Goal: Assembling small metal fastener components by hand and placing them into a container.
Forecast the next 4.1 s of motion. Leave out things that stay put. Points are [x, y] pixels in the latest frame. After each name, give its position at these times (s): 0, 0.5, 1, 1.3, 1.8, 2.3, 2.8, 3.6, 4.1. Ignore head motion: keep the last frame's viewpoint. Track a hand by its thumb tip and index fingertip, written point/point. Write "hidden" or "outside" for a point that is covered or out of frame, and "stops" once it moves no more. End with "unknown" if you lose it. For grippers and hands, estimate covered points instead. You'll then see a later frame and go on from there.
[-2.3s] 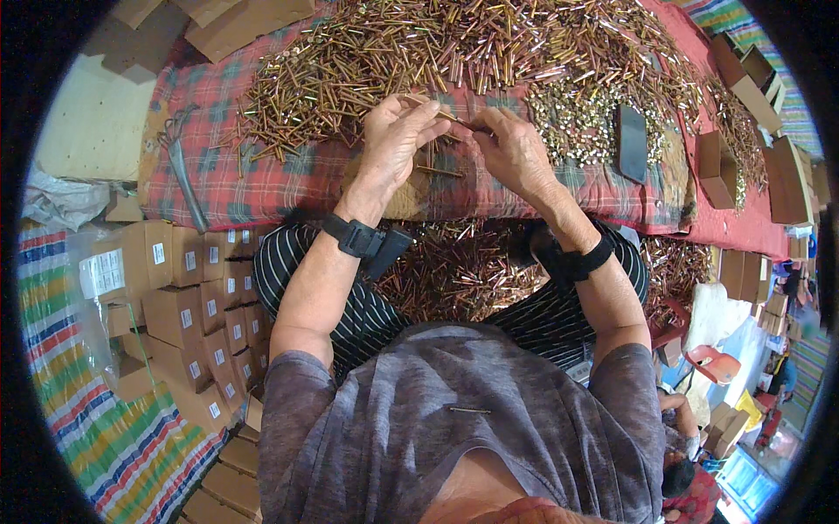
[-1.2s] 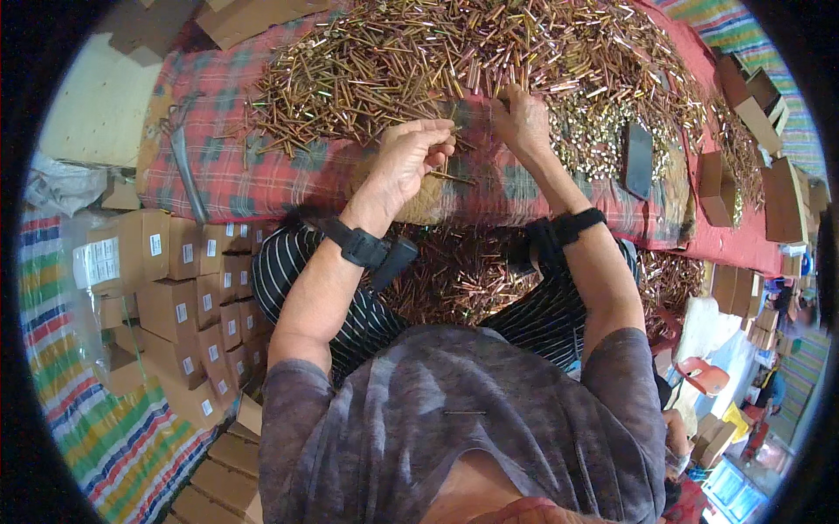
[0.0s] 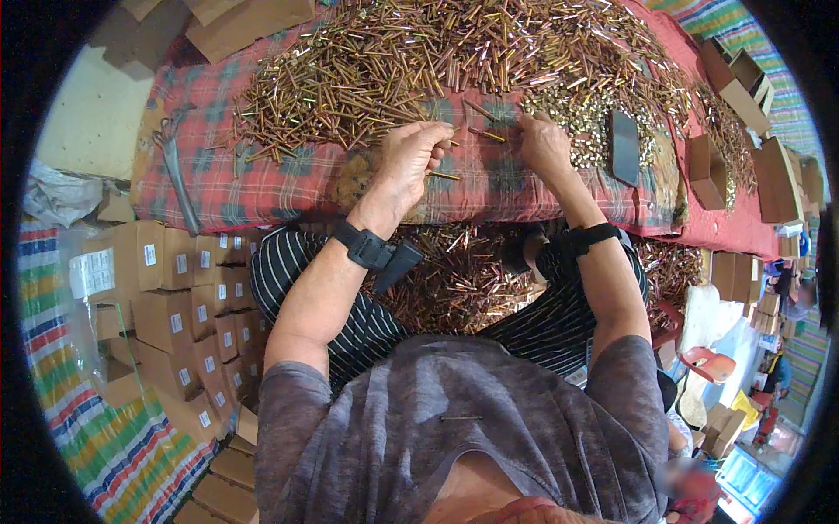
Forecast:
brass-colored threaded bolt: [448, 141] [459, 137] [472, 132] [473, 134] [475, 137] hidden hidden hidden hidden
copper-colored metal sleeve: [439, 138] [448, 133] [462, 131] [464, 133] [467, 136] [472, 138] [454, 208] hidden hidden
brass-colored threaded bolt: [440, 174] [440, 174] [440, 174] [440, 174] [440, 174] [440, 174] [446, 161] [455, 136] [476, 134]
copper-colored metal sleeve: [488, 135] [488, 135] [488, 135] [488, 135] [488, 135] [488, 135] [488, 135] [503, 119] [506, 122]
left hand: [449, 130]/[449, 132] [450, 129]/[449, 133] [458, 132]/[463, 136] [461, 134]/[465, 135] [469, 138]/[471, 139] [474, 143]/[474, 143] [456, 182]/[458, 163] [457, 135]/[467, 134] [469, 141]/[476, 132]
right hand: [525, 137]/[521, 123] [491, 128]/[487, 134] [496, 135]/[489, 129] [489, 140]/[486, 131] [488, 143]/[488, 137] [490, 141]/[490, 138] [504, 124]/[513, 142] [497, 128]/[504, 105] [499, 129]/[514, 112]

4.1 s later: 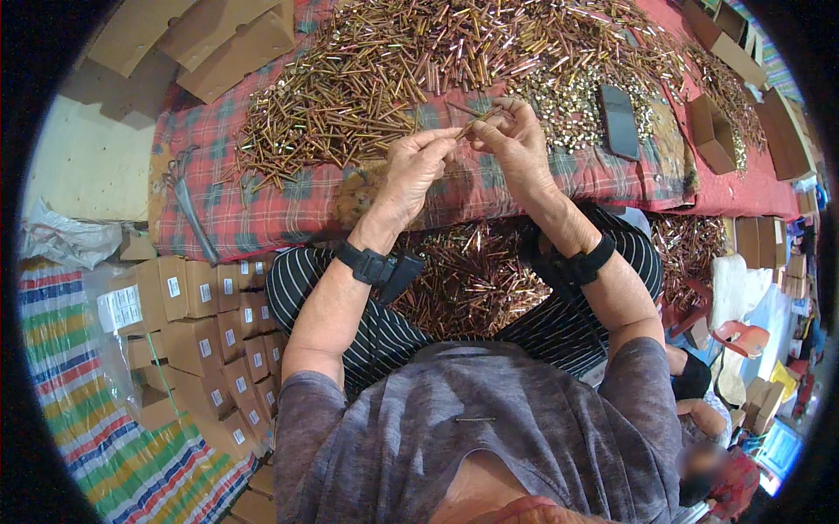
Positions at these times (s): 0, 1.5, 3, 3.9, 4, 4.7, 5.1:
brass-colored threaded bolt: [461, 134] [434, 135] hidden hidden hidden hidden hidden
copper-colored metal sleeve: [485, 117] [423, 141] hidden hidden hidden hidden hidden
brass-colored threaded bolt: hidden hidden hidden [438, 122] [429, 106] [441, 116] [439, 123]
left hand: [452, 141]/[460, 132] [425, 136]/[426, 136] [441, 167]/[439, 163] [435, 129]/[428, 123] [432, 116]/[425, 110] [435, 125]/[442, 117] [434, 130]/[444, 122]
right hand: [479, 124]/[494, 105] [461, 127]/[452, 128] [472, 126]/[489, 144] [483, 130]/[482, 122] [485, 129]/[484, 119] [489, 129]/[483, 116] [482, 130]/[480, 123]

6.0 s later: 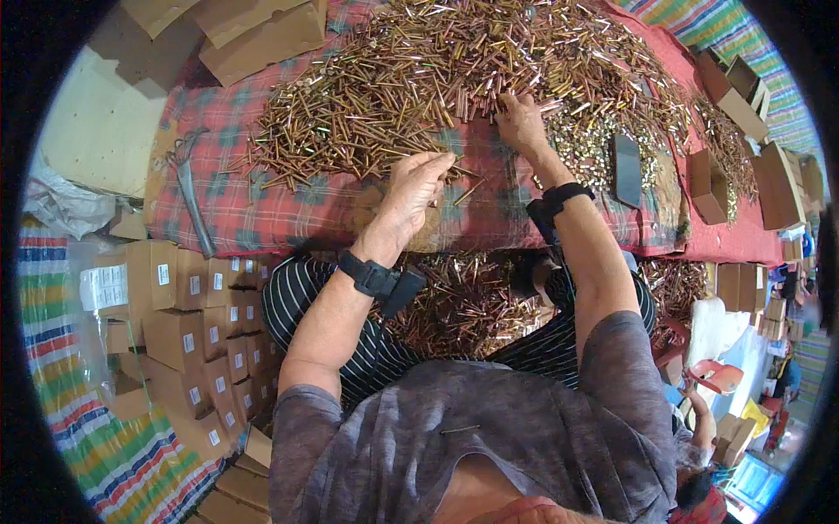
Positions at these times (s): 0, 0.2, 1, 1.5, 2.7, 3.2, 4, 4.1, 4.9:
copper-colored metal sleeve: [447, 160] [448, 159] [452, 168] [448, 164] [462, 172] [470, 172] [470, 175] [472, 177] hidden
left hand: [451, 156]/[450, 166] [450, 155]/[448, 164] [456, 165]/[457, 171] [457, 162]/[455, 166] [465, 168]/[460, 174] [467, 171]/[468, 176] [470, 179]/[471, 180] [473, 182]/[473, 183] [485, 222]/[483, 223]
right hand: [504, 114]/[504, 99] [492, 142]/[480, 128] [473, 75]/[489, 56] [490, 116]/[498, 89] [537, 179]/[536, 174] [499, 173]/[493, 166] [487, 183]/[488, 174] [483, 183]/[488, 176] [486, 179]/[490, 207]

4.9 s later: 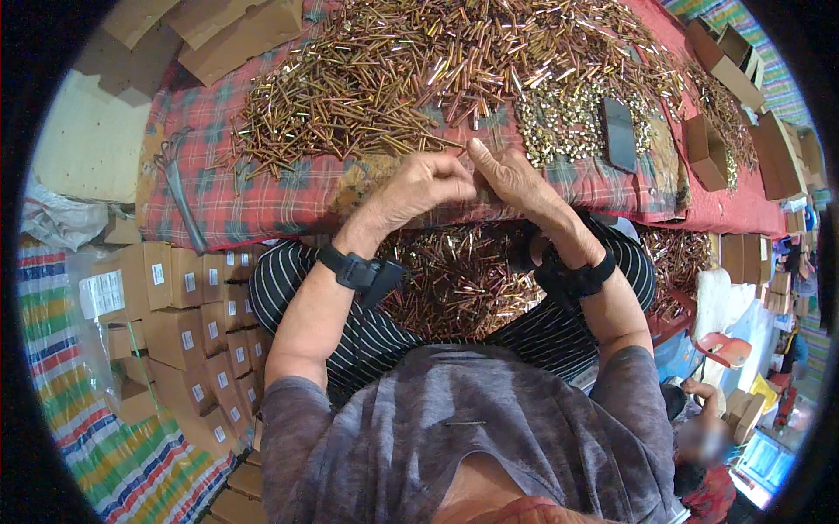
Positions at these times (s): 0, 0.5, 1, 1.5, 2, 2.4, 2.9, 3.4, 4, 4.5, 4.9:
brass-colored threaded bolt: hidden hidden [439, 142] [404, 113] [409, 120] [415, 125] [453, 151] [450, 143] stops
copper-colored metal sleeve: hidden [469, 114] [480, 122] [431, 116] [446, 128] [447, 134] [443, 154] [436, 142] stops
left hand: [470, 194]/[469, 195] [454, 164]/[451, 158] [433, 129]/[436, 128] [406, 113]/[400, 111] [423, 120]/[418, 115] [426, 127]/[427, 123] [445, 150]/[454, 153] [437, 145]/[440, 144] [442, 139]/[444, 142] stops
right hand: [469, 150]/[477, 179] [477, 117]/[486, 112] [482, 120]/[478, 112] [467, 143]/[463, 121] [481, 141]/[471, 128] [482, 147]/[470, 132] [486, 133]/[491, 133] [524, 130]/[524, 124] [469, 137]/[464, 132] [475, 141]/[469, 134] [467, 148]/[462, 136]

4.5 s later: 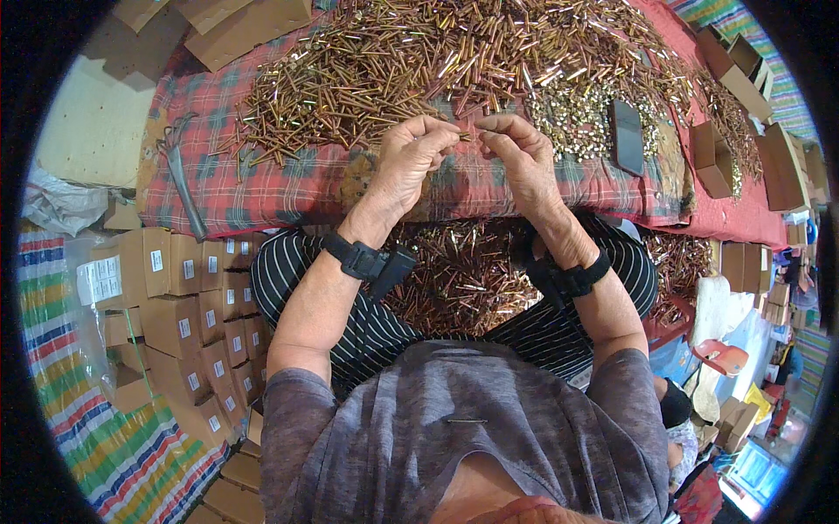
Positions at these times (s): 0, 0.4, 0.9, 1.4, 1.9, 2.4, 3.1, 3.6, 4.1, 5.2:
copper-colored metal sleeve: hidden hidden hidden hidden hidden [485, 117] [491, 122] [455, 134] [449, 133] [456, 145]
left hand: [452, 135]/[455, 134] [453, 137]/[454, 138] [463, 144]/[464, 146] [472, 180]/[471, 181] [452, 135]/[452, 136] [453, 128]/[457, 121] [465, 140]/[474, 130] [453, 138]/[459, 135] [448, 137]/[455, 135] [457, 145]/[452, 148]
right hand: [485, 135]/[480, 128] [477, 142]/[472, 130] [477, 139]/[474, 146] [478, 135]/[489, 154] [490, 109]/[503, 100] [487, 125]/[485, 113] [497, 121]/[506, 108] [518, 142]/[519, 138] [535, 152]/[533, 145] [469, 143]/[469, 146]

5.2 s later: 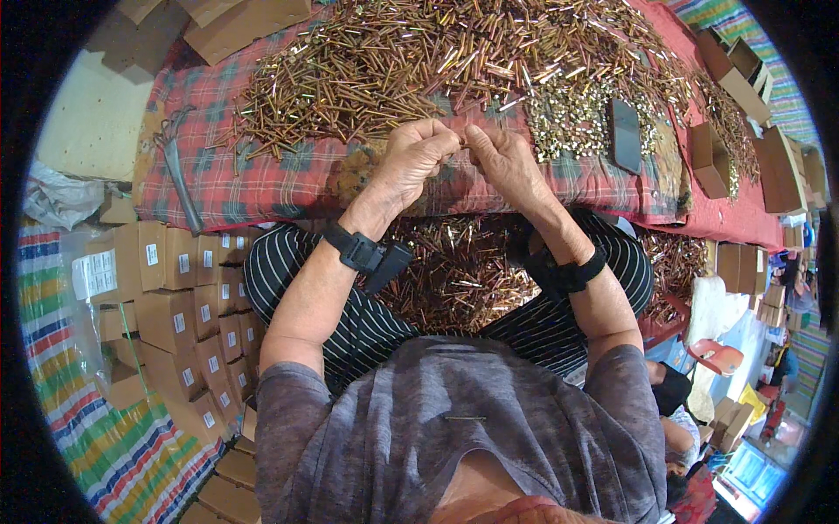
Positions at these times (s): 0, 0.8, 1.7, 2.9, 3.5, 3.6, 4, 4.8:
brass-colored threaded bolt: hidden hidden [396, 113] [411, 121] [440, 126] [442, 127] [442, 130] [443, 136]
copper-colored metal sleeve: hidden hidden [525, 79] [443, 125] [459, 125] [458, 126] [450, 129] [434, 134]
left hand: [455, 140]/[450, 143] [451, 141]/[449, 146] [400, 140]/[402, 137] [428, 122]/[431, 117] [442, 134]/[451, 126] [440, 136]/[449, 126] [444, 143]/[453, 137] [434, 133]/[436, 135]
right hand: [467, 139]/[467, 141] [461, 139]/[470, 149] [518, 118]/[511, 103] [466, 144]/[468, 130] [476, 138]/[473, 121] [472, 143]/[471, 124] [463, 149]/[456, 132] [472, 125]/[471, 126]

